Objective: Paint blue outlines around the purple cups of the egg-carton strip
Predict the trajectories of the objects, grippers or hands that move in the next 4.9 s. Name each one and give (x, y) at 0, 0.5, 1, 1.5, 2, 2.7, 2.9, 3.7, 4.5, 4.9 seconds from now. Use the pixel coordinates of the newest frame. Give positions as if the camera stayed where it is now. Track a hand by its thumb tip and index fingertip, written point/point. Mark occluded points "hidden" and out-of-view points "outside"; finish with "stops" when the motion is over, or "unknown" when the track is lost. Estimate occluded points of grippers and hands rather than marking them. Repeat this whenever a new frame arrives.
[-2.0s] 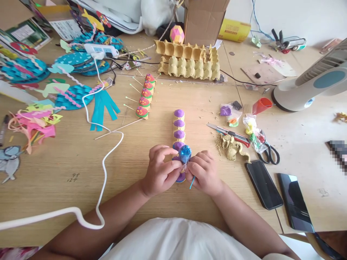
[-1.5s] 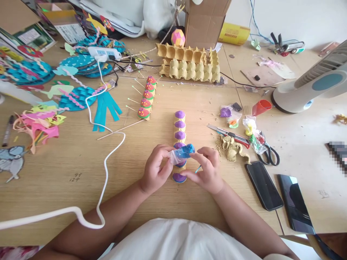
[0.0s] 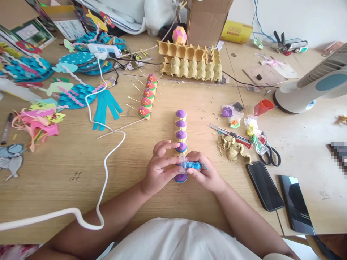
small plastic bag of blue clay: (190, 165) (190, 167) (192, 165) (200, 153) (192, 157) (190, 159) (190, 159) (189, 158) (190, 162) (189, 161)
small piece of blue clay: hidden hidden hidden (176, 146) (175, 145) (172, 148) (176, 154) (175, 154) (176, 153) (176, 150)
thin blue sculpting tool with metal tip: (204, 168) (203, 164) (205, 161) (213, 153) (207, 157) (203, 161) stops
left hand: (183, 167)/(185, 162) (183, 167)/(184, 166) (181, 164)/(183, 165) (172, 154)/(175, 146) (180, 164)/(176, 145) (180, 163)/(173, 148) (180, 164)/(177, 153) (178, 161)/(174, 154) (180, 161)/(176, 151) (182, 162)/(177, 149)
right hand: (187, 171)/(187, 165) (184, 174)/(187, 165) (187, 169)/(190, 163) (199, 154)/(200, 150) (193, 160)/(192, 154) (186, 166)/(187, 155) (185, 165)/(187, 156) (186, 161)/(185, 153) (184, 167)/(184, 161) (188, 164)/(186, 160)

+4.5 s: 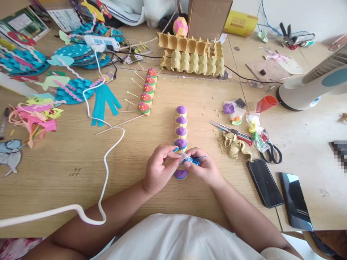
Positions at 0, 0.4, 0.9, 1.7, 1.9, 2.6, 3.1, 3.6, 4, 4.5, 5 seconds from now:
small plastic bag of blue clay: (190, 160) (189, 159) (189, 161) (210, 146) stops
small piece of blue clay: (176, 149) (176, 147) (175, 149) (188, 151) (193, 157) (185, 160) (187, 158) (190, 153) (188, 151) (187, 146) (188, 147)
thin blue sculpting tool with metal tip: (201, 157) (203, 158) (202, 160) (207, 167) (209, 173) (207, 168) (208, 163) (206, 156) (206, 156) (205, 159) (202, 155)
left hand: (180, 158)/(176, 148) (182, 159)/(178, 146) (183, 159)/(175, 148) (157, 139)/(189, 152) (162, 143)/(194, 159) (184, 161)/(185, 158) (184, 160)/(183, 150) (177, 157)/(184, 150) (179, 164)/(188, 148) (183, 167)/(187, 142) (181, 167)/(187, 142)
right hand: (185, 164)/(185, 158) (188, 161)/(186, 157) (189, 157)/(187, 159) (191, 156)/(194, 143) (190, 160)/(190, 152) (187, 162)/(181, 161) (189, 158)/(184, 158) (190, 157)/(186, 154) (194, 152)/(184, 152) (197, 156)/(183, 145) (201, 150)/(185, 148)

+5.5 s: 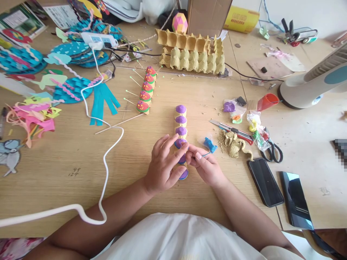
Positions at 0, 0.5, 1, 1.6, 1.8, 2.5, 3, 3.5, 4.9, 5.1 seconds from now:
small piece of blue clay: (188, 145) (189, 144) (188, 142) (189, 143) (188, 143) (186, 144) (192, 150) (185, 159) stops
thin blue sculpting tool with metal tip: (204, 155) (202, 155) (201, 159) (202, 155) (201, 157) (200, 159) (212, 161) (205, 160) (202, 161) (201, 163)
left hand: (183, 168)/(189, 144) (184, 167)/(188, 142) (185, 165)/(189, 143) (180, 165)/(189, 144) (181, 163)/(187, 141) (181, 166)/(187, 143) (170, 169)/(189, 151) (183, 158)/(185, 154) (185, 162)/(187, 158) (184, 161)/(189, 157)
right hand: (197, 153)/(184, 146) (201, 150)/(186, 145) (194, 156)/(182, 143) (200, 150)/(183, 143) (198, 153)/(182, 142) (192, 157)/(189, 136) (195, 150)/(189, 146) (188, 157)/(182, 161) (187, 158)/(187, 165) (187, 159)/(186, 167)

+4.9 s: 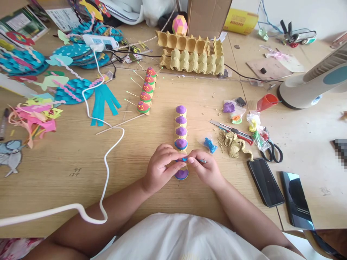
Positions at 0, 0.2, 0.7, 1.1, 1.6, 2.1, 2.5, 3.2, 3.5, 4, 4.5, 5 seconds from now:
thin blue sculpting tool with metal tip: (202, 161) (201, 163) (199, 164) (201, 162) (201, 161) (201, 159) (205, 153) (207, 157) (202, 166) (202, 158) (204, 160) (200, 160)
left hand: (185, 162)/(187, 157) (184, 161)/(189, 157) (185, 163)/(191, 155) (183, 160)/(190, 149) (184, 160)/(185, 159) (185, 163)/(189, 159) (183, 160)/(189, 154) (181, 160)/(188, 155) (188, 166)/(190, 162) (183, 158)/(184, 157) (184, 159)/(186, 157) (185, 161)/(184, 159)
right hand: (188, 158)/(187, 165) (187, 159)/(187, 167) (186, 160)/(186, 168) (186, 159)/(181, 162) (186, 160)/(181, 162) (185, 164)/(184, 163) (191, 156)/(190, 161) (194, 152)/(193, 167) (188, 162)/(189, 174) (185, 159)/(182, 158) (189, 156)/(183, 161) (185, 159)/(186, 166)

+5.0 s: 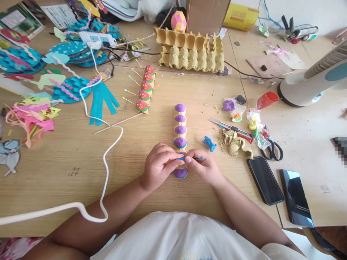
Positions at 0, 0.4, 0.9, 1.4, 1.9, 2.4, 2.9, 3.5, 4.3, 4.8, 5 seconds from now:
right hand: (184, 157)/(185, 165) (184, 158)/(185, 164) (186, 157)/(186, 170) (184, 163)/(179, 159) (188, 156)/(186, 160) (185, 158)/(185, 161) (188, 159)/(184, 164) (185, 157)/(185, 159) (186, 159)/(184, 159) (185, 159)/(187, 164) (186, 161)/(187, 164)

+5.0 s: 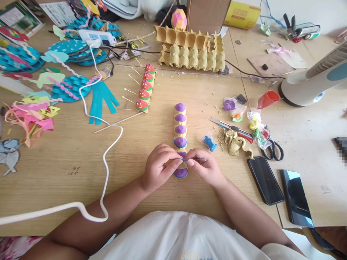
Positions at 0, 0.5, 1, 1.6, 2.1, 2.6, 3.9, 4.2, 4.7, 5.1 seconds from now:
thin blue sculpting tool with metal tip: (200, 160) (200, 160) (202, 158) (201, 159) (200, 158) (202, 157) (203, 158) (205, 156) (202, 157) (207, 160)
left hand: (182, 159)/(182, 161) (182, 163)/(180, 164) (184, 162)/(185, 157) (182, 159)/(183, 161) (175, 157)/(183, 158) (182, 157)/(183, 157) (181, 156)/(184, 155) (183, 157)/(186, 151) (181, 157)/(183, 156) (184, 161)/(184, 158)
right hand: (186, 161)/(187, 164) (182, 164)/(183, 162) (185, 160)/(186, 159) (185, 160)/(187, 163) (186, 158)/(185, 163) (186, 159)/(186, 158) (186, 158)/(186, 156) (189, 154)/(189, 155) (183, 162)/(184, 152) (185, 161)/(183, 158)

